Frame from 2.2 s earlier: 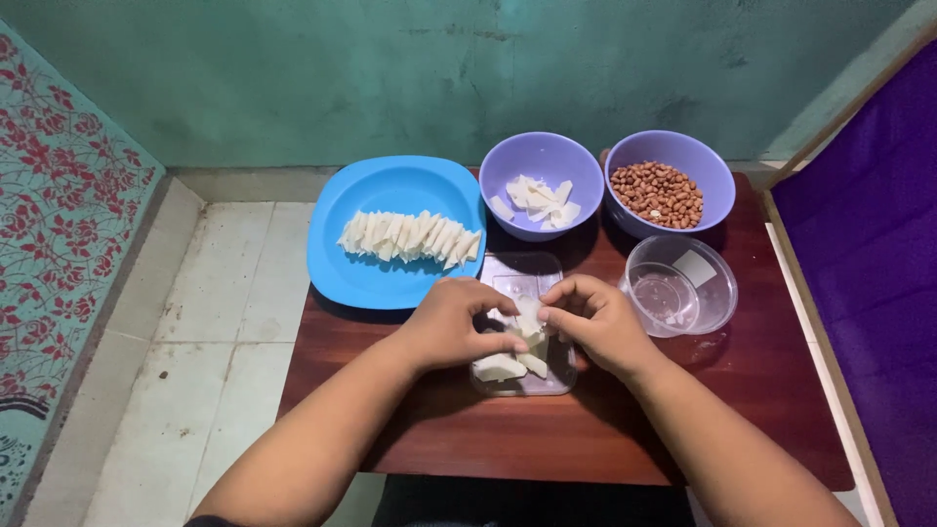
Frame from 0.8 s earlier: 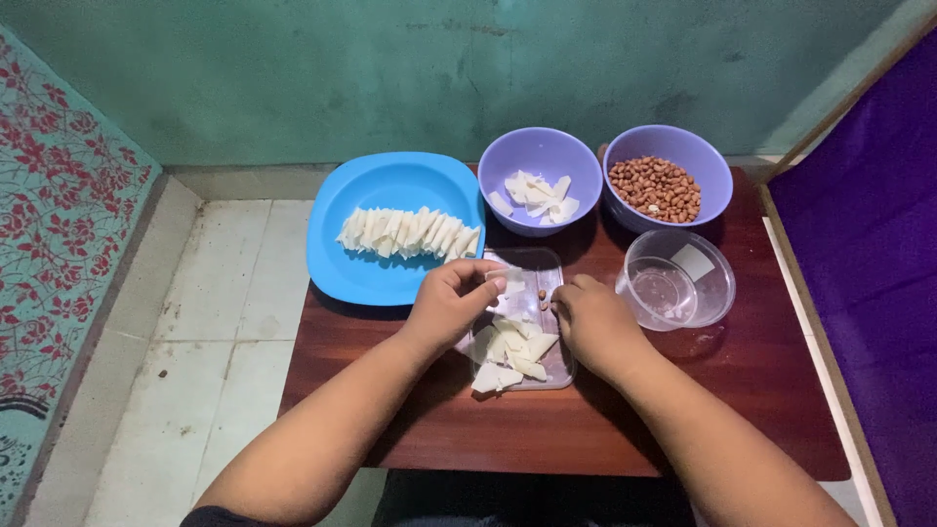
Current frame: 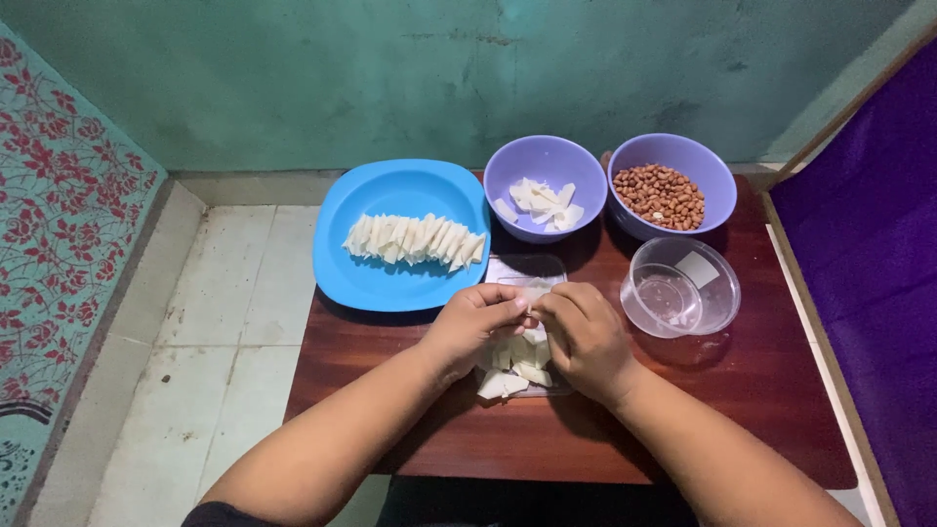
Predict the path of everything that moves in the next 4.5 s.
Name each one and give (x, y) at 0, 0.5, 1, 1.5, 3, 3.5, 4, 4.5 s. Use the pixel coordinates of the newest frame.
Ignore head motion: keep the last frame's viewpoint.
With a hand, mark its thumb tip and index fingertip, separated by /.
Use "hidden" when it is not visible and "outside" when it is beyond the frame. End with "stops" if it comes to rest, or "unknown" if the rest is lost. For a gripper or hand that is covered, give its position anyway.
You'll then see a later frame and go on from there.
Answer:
thin white dough wrapper: (530, 299) (524, 296) (526, 304) (527, 307) (533, 315) stops
left hand: (525, 303)/(529, 297) (523, 310)/(524, 302) (523, 315)/(521, 310) (521, 321)/(523, 313) (528, 324)/(527, 315) (515, 316)/(521, 312) (524, 330)/(526, 316) (515, 316)/(520, 318)

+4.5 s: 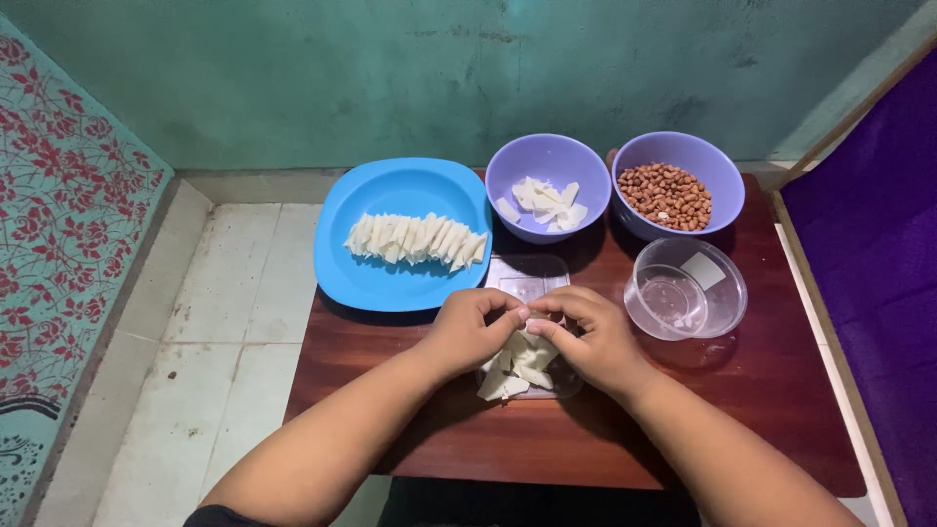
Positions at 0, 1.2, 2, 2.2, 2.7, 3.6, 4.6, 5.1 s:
thin white dough wrapper: (531, 316) (526, 315) (358, 239) (358, 239) hidden hidden hidden hidden
left hand: (518, 316)/(523, 319) (525, 308)/(524, 311) (370, 236)/(365, 235) (370, 236)/(366, 236) (356, 213)/(353, 221) (517, 345)/(515, 328) (501, 295)/(505, 286) (513, 329)/(512, 317)
right hand: (532, 325)/(533, 308) (535, 326)/(528, 314) (531, 323)/(527, 298) (532, 323)/(528, 298) (539, 313)/(531, 293) (538, 345)/(536, 333) (518, 391)/(512, 335) (545, 339)/(535, 332)

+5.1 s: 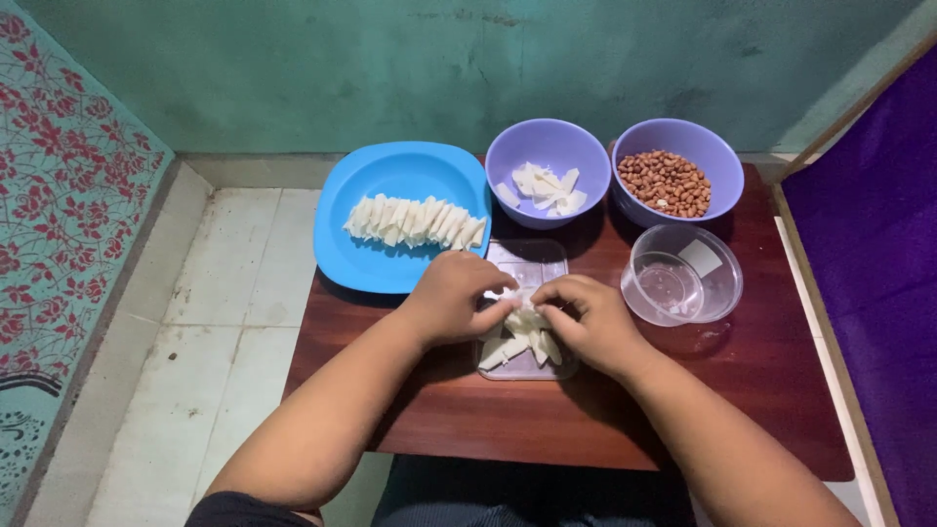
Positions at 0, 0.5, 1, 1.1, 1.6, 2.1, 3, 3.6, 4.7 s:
thin white dough wrapper: hidden (532, 301) (513, 293) (520, 296) (529, 295) (529, 295) (531, 290) (529, 293) (522, 272)
left hand: (514, 300)/(513, 288) (514, 324)/(514, 304) (512, 282)/(511, 255) (519, 290)/(515, 276) (520, 290)/(520, 282) (526, 294)/(518, 270) (521, 297)/(526, 288) (516, 310)/(531, 282) (512, 287)/(516, 256)
right hand: (545, 312)/(535, 305) (547, 298)/(541, 294) (543, 308)/(534, 303) (536, 306)/(531, 288) (542, 297)/(538, 288) (535, 308)/(534, 304) (545, 298)/(545, 287) stops

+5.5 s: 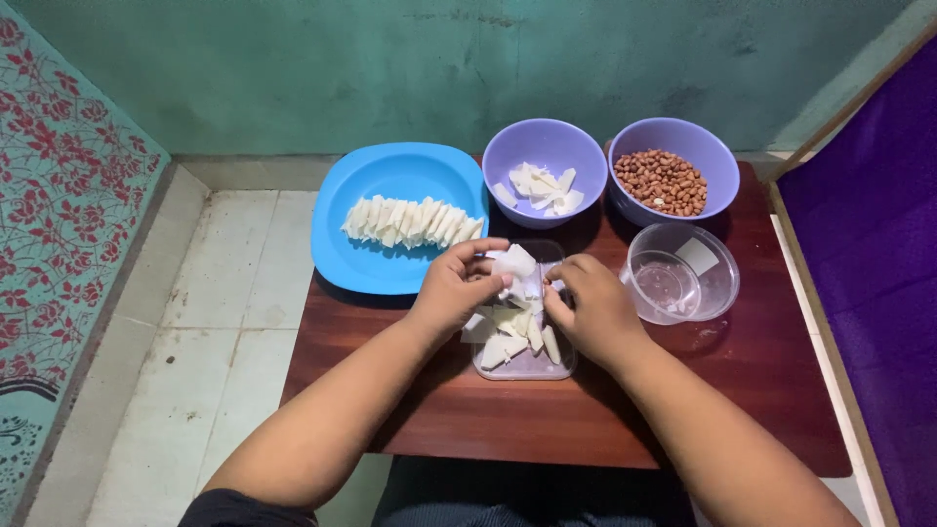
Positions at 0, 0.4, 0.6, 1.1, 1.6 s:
thin white dough wrapper: (515, 271) (526, 275) (525, 273) (527, 276) (529, 292)
left hand: (508, 283)/(503, 245) (515, 291)/(512, 247) (521, 301)/(515, 244) (521, 298)/(520, 250) (523, 278)/(505, 318)
right hand: (548, 290)/(549, 281) (535, 298)/(532, 291) (538, 296)/(534, 288) (533, 297)/(531, 289) (548, 292)/(551, 278)

